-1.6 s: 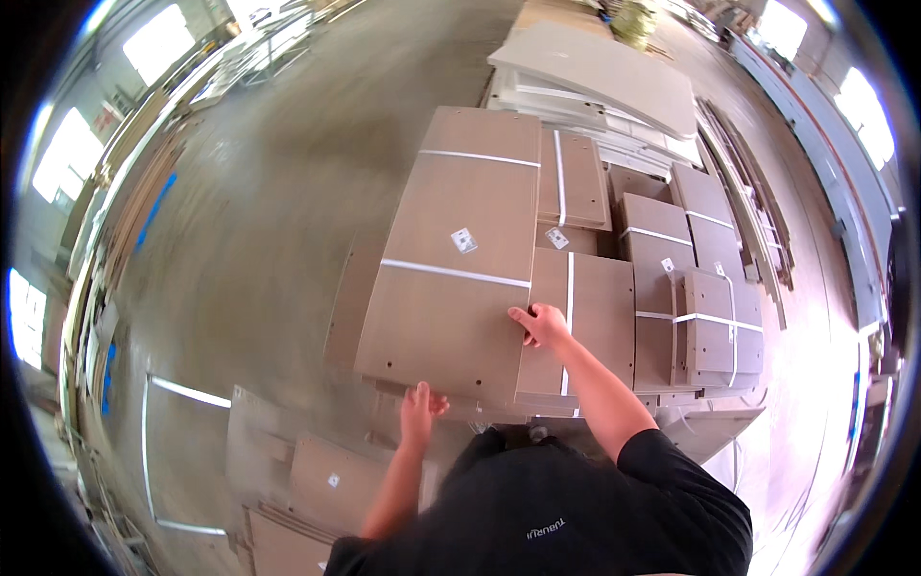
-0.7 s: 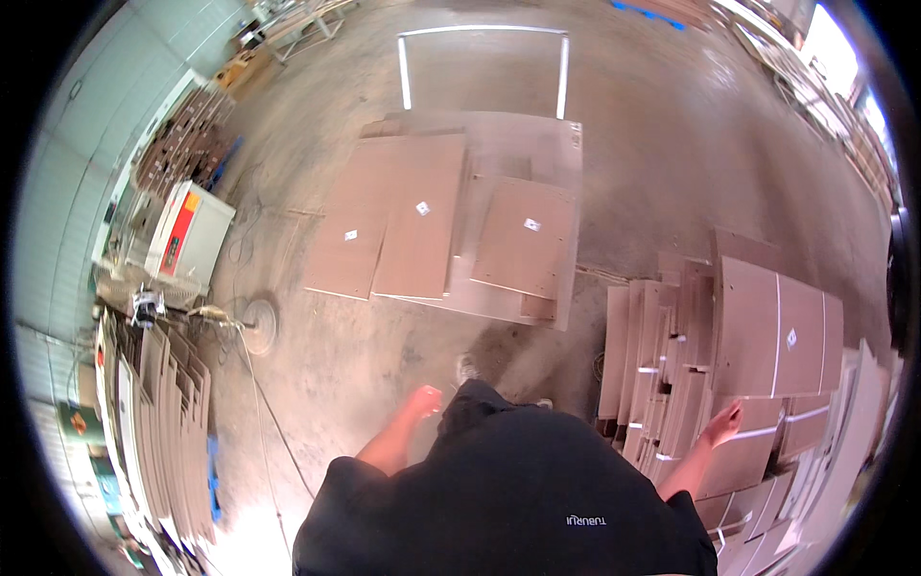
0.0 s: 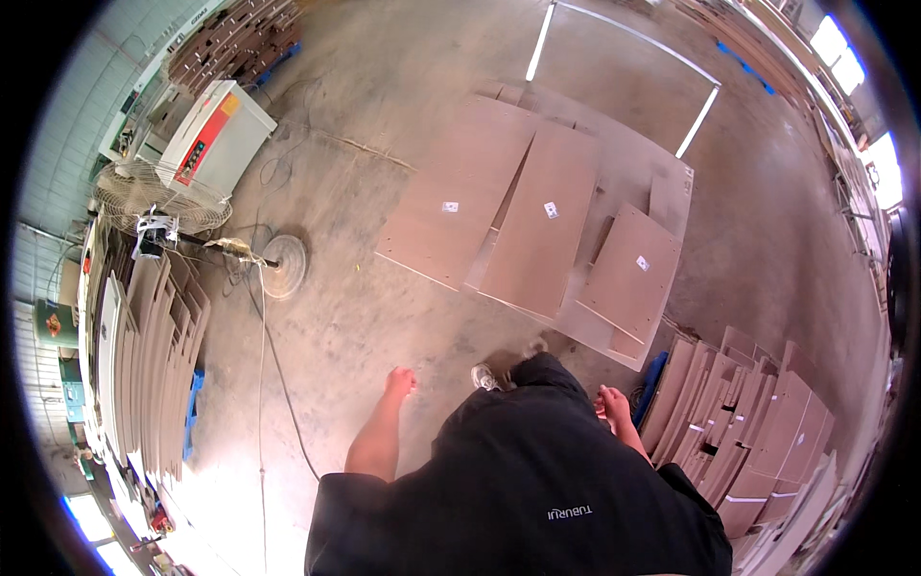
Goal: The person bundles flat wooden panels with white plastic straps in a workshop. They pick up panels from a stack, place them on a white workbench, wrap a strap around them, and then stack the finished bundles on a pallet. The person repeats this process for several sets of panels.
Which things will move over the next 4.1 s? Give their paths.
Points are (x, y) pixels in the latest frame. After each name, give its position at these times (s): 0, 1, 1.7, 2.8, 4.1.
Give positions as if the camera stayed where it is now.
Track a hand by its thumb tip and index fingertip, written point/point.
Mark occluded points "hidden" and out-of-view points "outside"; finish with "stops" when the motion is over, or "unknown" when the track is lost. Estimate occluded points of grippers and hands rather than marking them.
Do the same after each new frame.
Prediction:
wide brown panel with drilled holes: (458, 190) (459, 199) (431, 195) (371, 379) outside
left hand: (413, 370)/(415, 377) (392, 261)/(395, 274) (358, 279)/(369, 285) (446, 455)/(447, 460) (462, 551)/(467, 544)
right hand: (602, 387)/(598, 396) (538, 364)/(540, 373) (491, 277)/(489, 295) (472, 330)/(489, 329) (461, 374)/(460, 359)

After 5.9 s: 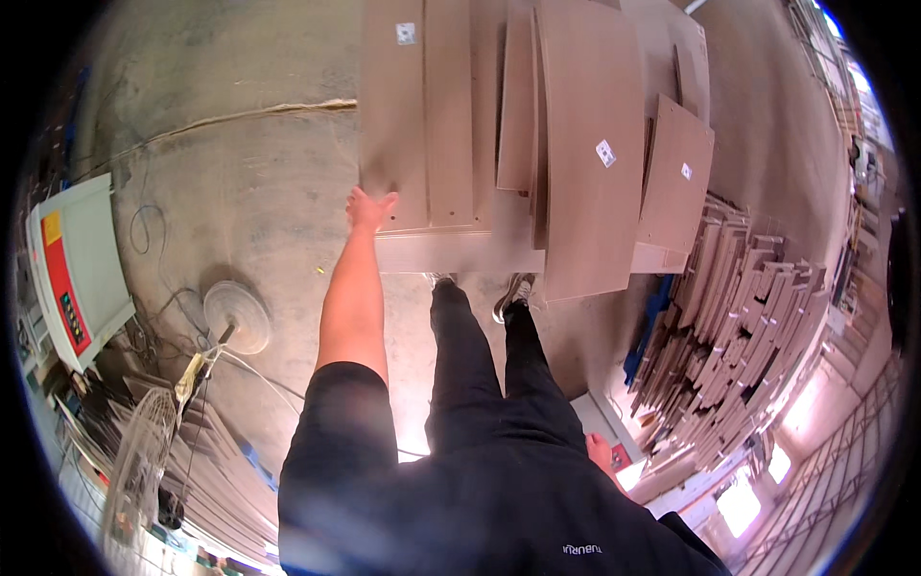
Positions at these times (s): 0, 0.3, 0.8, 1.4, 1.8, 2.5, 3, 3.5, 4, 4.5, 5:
pair of long brown panels: (414, 79) (405, 65) (439, 195) (632, 397) (599, 499) (552, 512) stops
left hand: (391, 195)/(360, 189) (362, 182)/(345, 189) (405, 350)/(401, 335) (490, 420)/(480, 393) (572, 475)/(562, 461) (566, 491)/(574, 485) (563, 491)/(566, 491) (603, 413)/(600, 408) (564, 372)/(555, 370) (651, 286)/(649, 278) (677, 243)/(682, 233)
right hand: (588, 434)/(587, 437) (579, 429)/(579, 430) (519, 347)/(531, 321) (544, 483)/(550, 466) (529, 529)/(521, 518) (527, 513)/(512, 509) (494, 500)/(480, 495) (509, 483)/(503, 477) (567, 483)/(561, 478) (606, 457)/(598, 455) (627, 451)/(619, 450)

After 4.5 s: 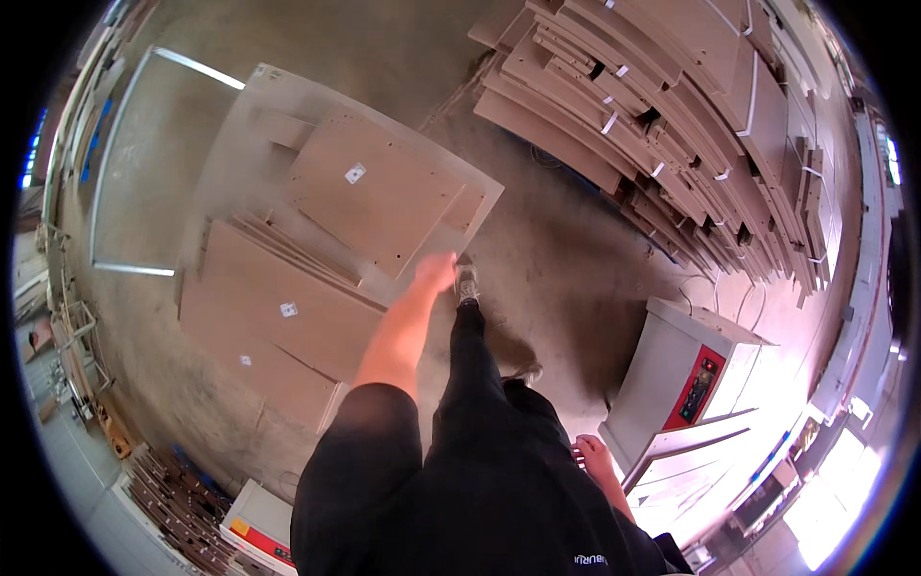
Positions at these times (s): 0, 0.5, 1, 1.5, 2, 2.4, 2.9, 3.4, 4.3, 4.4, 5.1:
short brown panel with label: (371, 190) (364, 181) (342, 195) (341, 196) (341, 196) (341, 196) (341, 196) (341, 196) hidden hidden hidden
narrow brown panel with label: hidden (437, 159) (437, 159) (395, 134) (374, 118) (371, 71) (507, 151) (779, 439) (725, 474) (722, 473) (719, 453)
left hand: (455, 270)/(451, 263) (443, 198)/(445, 176) (423, 190)/(416, 168) (424, 209)/(448, 172) (432, 166)/(439, 142) (427, 115)/(426, 101) (505, 234)/(514, 221) (865, 310)/(863, 245) (690, 446)/(688, 438) (681, 446)/(681, 438) (681, 416)/(692, 407)
right hand: (582, 442)/(578, 440) (572, 438)/(570, 438) (564, 423)/(562, 423) (553, 423)/(552, 422) (551, 425)/(550, 424) (548, 418)/(546, 417) (568, 387)/(567, 381) (601, 442)/(593, 434) (697, 446)/(687, 437) (680, 459)/(672, 453) (647, 454)/(642, 475)

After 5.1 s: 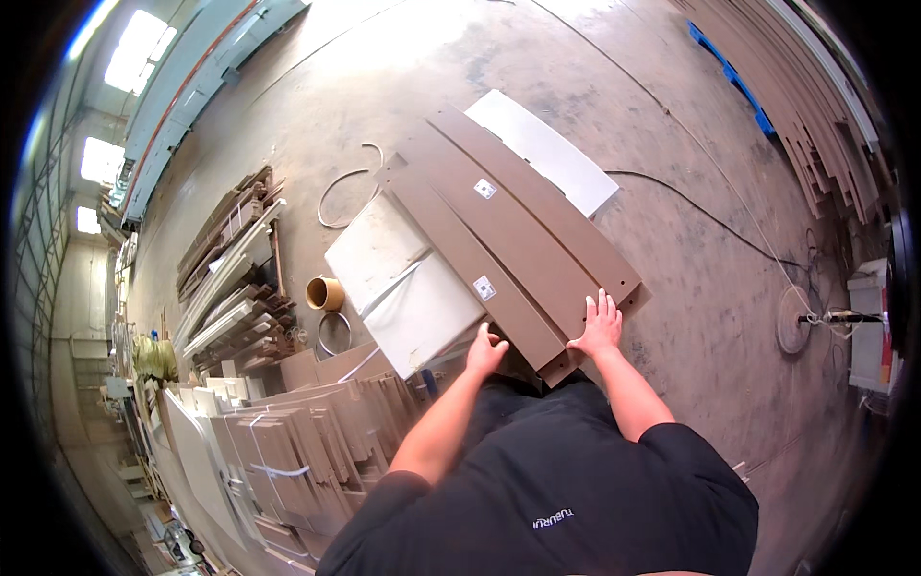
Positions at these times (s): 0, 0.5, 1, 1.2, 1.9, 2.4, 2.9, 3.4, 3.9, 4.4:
wide brown panel with drilled holes: (497, 242) (503, 242) (503, 241) (498, 238) (510, 256) (509, 245) stops
white plastic strap: (391, 288) (391, 288) (391, 288) (391, 288) (391, 288) (392, 312) (273, 316) (409, 232) (436, 211) (434, 219)
left hand: (505, 344)/(483, 324) (482, 306)/(463, 294) (472, 275)/(448, 268) (469, 275)/(445, 268) (475, 300)/(462, 286) (367, 328)/(378, 333) (290, 313)/(280, 307) (314, 293)/(317, 279) (310, 292)/(304, 282) (327, 293)/(322, 286)
right hand: (572, 343)/(593, 296) (595, 365)/(612, 328) (603, 321)/(634, 331) (597, 318)/(617, 328) (627, 343)/(638, 359) (606, 322)/(623, 313) (450, 271)/(449, 254) (446, 220)/(443, 220) (550, 137)/(550, 135) (531, 163)/(533, 160)

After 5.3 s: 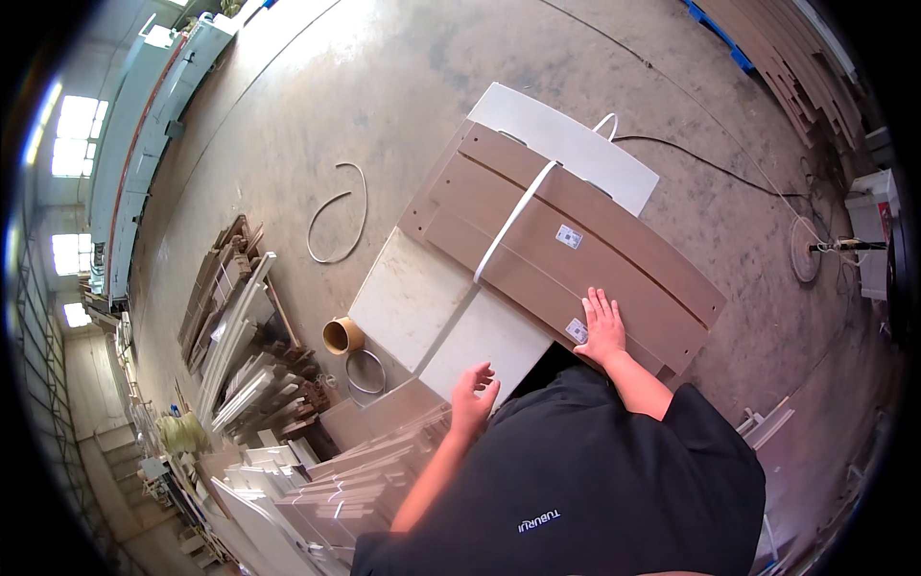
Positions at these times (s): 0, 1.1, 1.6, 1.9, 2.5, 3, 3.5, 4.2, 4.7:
wide brown panel with drilled holes: (558, 259) (558, 259) (569, 267) (573, 268) (501, 222) (485, 206) stops
pair of long brown panels: (573, 240) (573, 240) (584, 250) (587, 251) (515, 204) (497, 188) stops
narrow brown panel with label: (532, 295) (532, 295) (546, 305) (552, 306) (476, 255) (465, 248) stops
white plastic strap: (514, 216) (514, 216) (513, 219) (518, 219) (426, 166) (415, 161) stops
white plastic strap: hidden hidden hidden hidden (450, 322) (431, 356) (394, 403) (484, 270) (498, 222)
left hand: (496, 381)/(487, 363) (502, 400)/(497, 386) (548, 421)/(544, 408) (537, 415)/(531, 403) (523, 415)/(518, 404) (437, 372)/(442, 376) (358, 411)/(353, 410) (381, 375)/(371, 355) (409, 321)/(381, 311)
right hand: (577, 350)/(588, 298) (674, 357)/(683, 359) (667, 350)/(671, 349) (668, 353)/(673, 351) (599, 290)/(606, 298) (612, 325)/(617, 324) (567, 305)/(566, 291) (580, 188)/(570, 184) (586, 135)/(588, 138)

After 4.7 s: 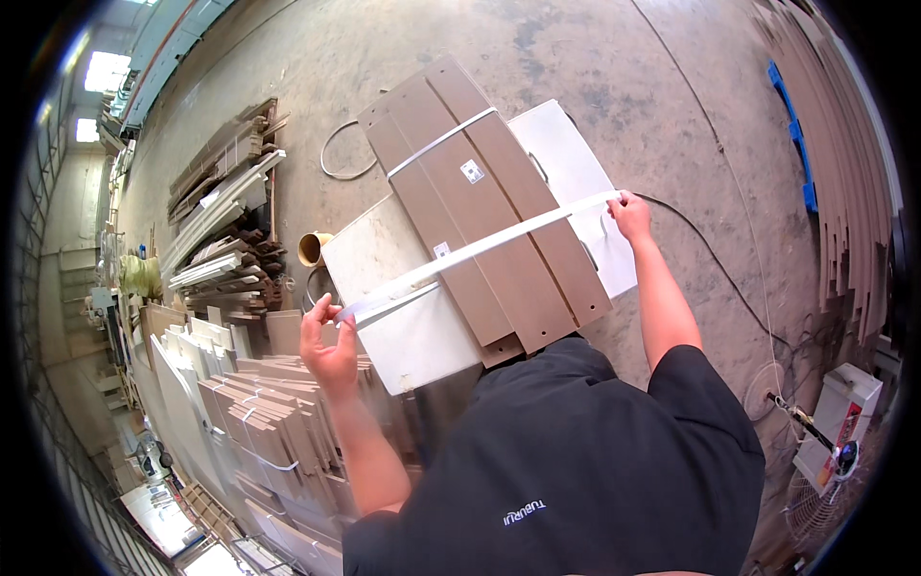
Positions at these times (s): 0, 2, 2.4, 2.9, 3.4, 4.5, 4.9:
wide brown panel with drilled holes: (482, 213) (482, 213) (482, 213) (482, 213) (488, 218) (494, 346) (472, 406)
pair of long brown panels: (502, 203) (502, 203) (502, 203) (502, 203) (505, 207) (513, 343) (491, 402)
narrow brown panel with label: (443, 242) (443, 242) (443, 242) (443, 242) (449, 246) (445, 368) (434, 429)
white plastic strap: (440, 140) (440, 140) (440, 140) (440, 140) (440, 144) (464, 249) (433, 319)
white plastic strap: (475, 249) (498, 245) (498, 245) (498, 245) (498, 250) (500, 392) (480, 456)
left hand: (349, 316)/(329, 298) (497, 387)/(490, 374) (508, 432)/(501, 424) (544, 396)/(545, 391) (540, 312)/(550, 308) (521, 474)/(522, 462) (520, 521)/(530, 503)
right hand: (610, 199)/(611, 202) (600, 302)/(607, 298) (602, 302)/(613, 290) (625, 315)/(630, 308) (644, 257)/(647, 255) (534, 226)/(539, 239) (494, 278)/(498, 286)

